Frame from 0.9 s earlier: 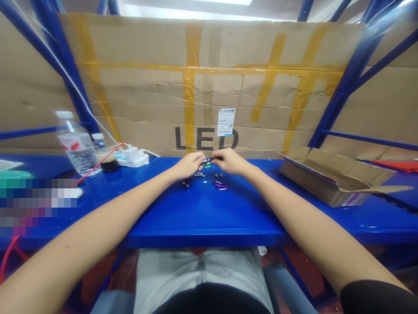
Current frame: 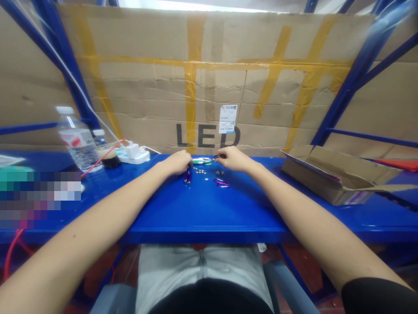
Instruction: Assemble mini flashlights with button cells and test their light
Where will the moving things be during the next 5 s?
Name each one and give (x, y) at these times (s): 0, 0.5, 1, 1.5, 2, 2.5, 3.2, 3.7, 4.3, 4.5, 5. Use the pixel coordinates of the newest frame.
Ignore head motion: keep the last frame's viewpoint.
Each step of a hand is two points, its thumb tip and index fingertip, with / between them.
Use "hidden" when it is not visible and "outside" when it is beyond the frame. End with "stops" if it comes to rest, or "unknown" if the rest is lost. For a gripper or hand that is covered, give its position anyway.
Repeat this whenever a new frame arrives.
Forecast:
black flashlight battery barrel: (190, 165) (193, 166) (181, 171) (182, 176) stops
black flashlight head tube: (217, 157) (217, 157) (217, 157) (214, 161) (215, 159) (214, 160) (210, 156) (210, 151) (212, 154) (213, 156) (225, 159)
left hand: (185, 166)/(191, 169) (191, 166)/(194, 168) (185, 166)/(185, 164) (189, 169)/(186, 171) (196, 176)/(189, 174) (194, 175)/(189, 175) (211, 161)/(207, 154) (207, 153)/(206, 151) (211, 155)/(209, 154) (212, 156)/(209, 155) (208, 160)/(211, 157)
right hand: (216, 159)/(221, 163) (216, 160)/(221, 164) (216, 162)/(219, 165) (213, 165)/(213, 165) (213, 166)/(213, 162) (213, 166)/(213, 163) (207, 158)/(213, 153) (209, 151)/(212, 149) (211, 155)/(213, 153) (211, 157)/(216, 149) (225, 161)/(225, 159)

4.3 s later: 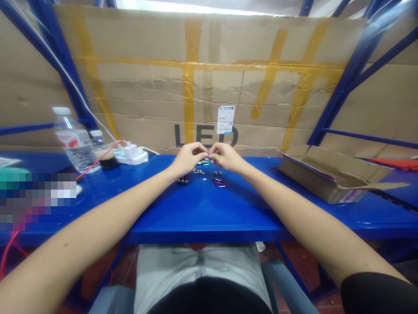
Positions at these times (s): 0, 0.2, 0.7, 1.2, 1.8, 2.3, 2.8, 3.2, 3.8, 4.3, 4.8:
black flashlight head tube: (210, 154) (211, 156) (223, 159) (224, 170) (222, 175) stops
green flashlight battery barrel: hidden hidden hidden hidden (194, 162) (194, 163) (200, 148) (198, 157) (203, 159) (198, 162) (191, 159)
green flashlight head tube: hidden hidden hidden hidden hidden (199, 164) (206, 147) (207, 157) (209, 159) (208, 156) (214, 152)
left hand: (209, 155)/(207, 154) (210, 156)/(207, 155) (206, 161)/(209, 158) (212, 172)/(215, 174) (190, 161)/(195, 161) (189, 165)/(192, 165) (197, 149)/(198, 150) (206, 158)/(206, 157) (212, 163)/(203, 166) (207, 156)/(200, 168) (195, 162)/(196, 163)
right hand: (210, 155)/(211, 154) (209, 157)/(214, 149) (223, 161)/(223, 159) (224, 175)/(228, 173) (224, 174)/(223, 174) (232, 174)/(228, 178) (214, 157)/(212, 151) (208, 158)/(212, 165) (209, 160)/(217, 165) (209, 159)/(208, 163) (213, 153)/(217, 160)

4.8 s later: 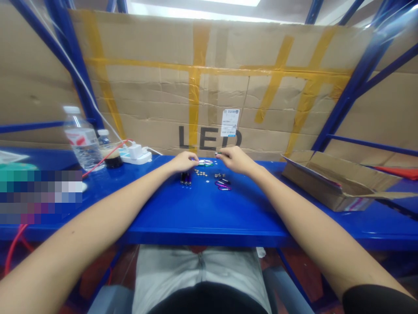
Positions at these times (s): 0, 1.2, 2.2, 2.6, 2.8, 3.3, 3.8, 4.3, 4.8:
green flashlight battery barrel: (195, 160) (191, 166) (174, 175) (178, 178) stops
green flashlight head tube: (218, 154) (218, 156) (217, 159) (214, 163) (212, 162) (212, 154) (212, 157) (215, 164) (216, 164)
left hand: (199, 164)/(199, 165) (188, 167)/(193, 170) (179, 174)/(177, 174) (181, 170)/(182, 170) (200, 166)/(201, 165) (207, 157)/(205, 154) (211, 158)/(207, 156) (214, 163)/(212, 162) (207, 158)/(208, 156)
right hand: (217, 156)/(221, 162) (216, 158)/(224, 165) (214, 162)/(223, 167) (212, 166)/(212, 169) (211, 164)/(210, 169) (210, 156)/(215, 152) (211, 158)/(214, 158) (209, 164)/(215, 164) (214, 164)/(216, 164)

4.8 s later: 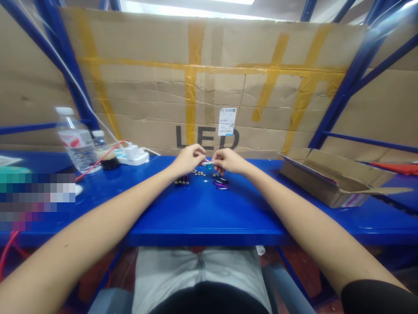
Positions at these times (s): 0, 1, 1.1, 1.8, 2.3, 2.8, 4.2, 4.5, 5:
green flashlight head tube: (214, 163) (222, 161) (222, 161) (229, 178) stops
green flashlight battery barrel: (194, 164) (194, 164) (194, 164) (194, 164) (194, 164) (191, 158) (199, 162) (197, 165) (198, 172)
green flashlight head tube: (200, 164) (200, 164) (200, 164) (200, 164) (200, 164) (197, 159) (216, 161) (216, 163) (217, 165)
left hand: (205, 158)/(206, 156) (206, 165)/(206, 165) (207, 166)/(207, 167) (205, 165)/(210, 164) (189, 164)/(192, 166) (186, 157)/(190, 157) (201, 158)/(204, 161) (200, 170)/(204, 170) (196, 175)/(199, 175)
right hand: (212, 164)/(213, 164) (221, 161)/(221, 161) (222, 163)/(222, 162) (233, 179)/(234, 178) (228, 167)/(232, 169) (221, 159)/(224, 161) (214, 166)/(219, 169) (214, 168)/(219, 171) (219, 171)/(216, 172)

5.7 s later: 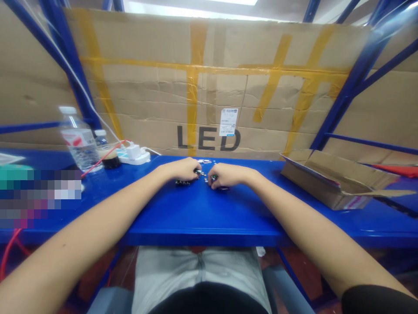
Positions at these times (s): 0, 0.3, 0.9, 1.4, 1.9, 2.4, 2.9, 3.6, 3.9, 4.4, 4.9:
green flashlight battery barrel: (197, 171) (197, 171) (196, 170) (199, 172) (198, 173) (196, 170) (189, 161) (195, 162) (192, 155) (171, 169) (170, 178)
green flashlight head tube: (214, 177) (213, 175) (213, 176) (217, 167) (210, 175) (205, 171) (215, 165) (213, 160) (213, 159) (216, 160) (214, 162)
left hand: (197, 177)/(197, 178) (197, 177)/(197, 179) (197, 177)/(196, 178) (199, 178)/(198, 180) (200, 179)/(197, 179) (200, 179)/(194, 174) (191, 163)/(190, 166) (199, 168)/(196, 172) (197, 158)/(193, 157) (176, 165)/(174, 165) (174, 177)/(172, 176)
right hand: (214, 188)/(211, 187) (210, 185)/(210, 184) (212, 184)/(210, 183) (215, 173)/(212, 175) (210, 183)/(206, 178) (204, 173)/(206, 174) (212, 169)/(212, 171) (202, 175)/(206, 172) (211, 161)/(207, 163) (215, 162)/(208, 161) (214, 165)/(208, 161)

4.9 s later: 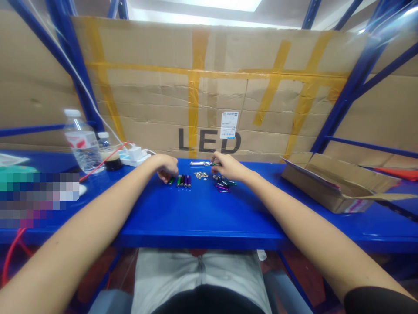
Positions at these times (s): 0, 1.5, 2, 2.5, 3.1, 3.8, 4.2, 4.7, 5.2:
green flashlight head tube: (215, 164) (210, 152) (212, 155) (210, 155) (211, 162) (219, 159) (224, 162) (229, 172) (232, 177)
left hand: (174, 179)/(173, 178) (209, 155)/(206, 155) (209, 157)/(205, 155) (210, 157)/(205, 156) (209, 162)/(210, 162) (203, 157)/(201, 157) (191, 160)/(192, 161) (214, 176)/(214, 178) (206, 171)/(209, 171)
right hand: (215, 167)/(209, 163) (210, 153)/(214, 153) (209, 161)/(207, 160) (214, 160)/(212, 161) (208, 166)/(213, 171) (218, 160)/(223, 166) (222, 164)/(223, 169) (227, 173)/(226, 173) (229, 179)/(231, 178)

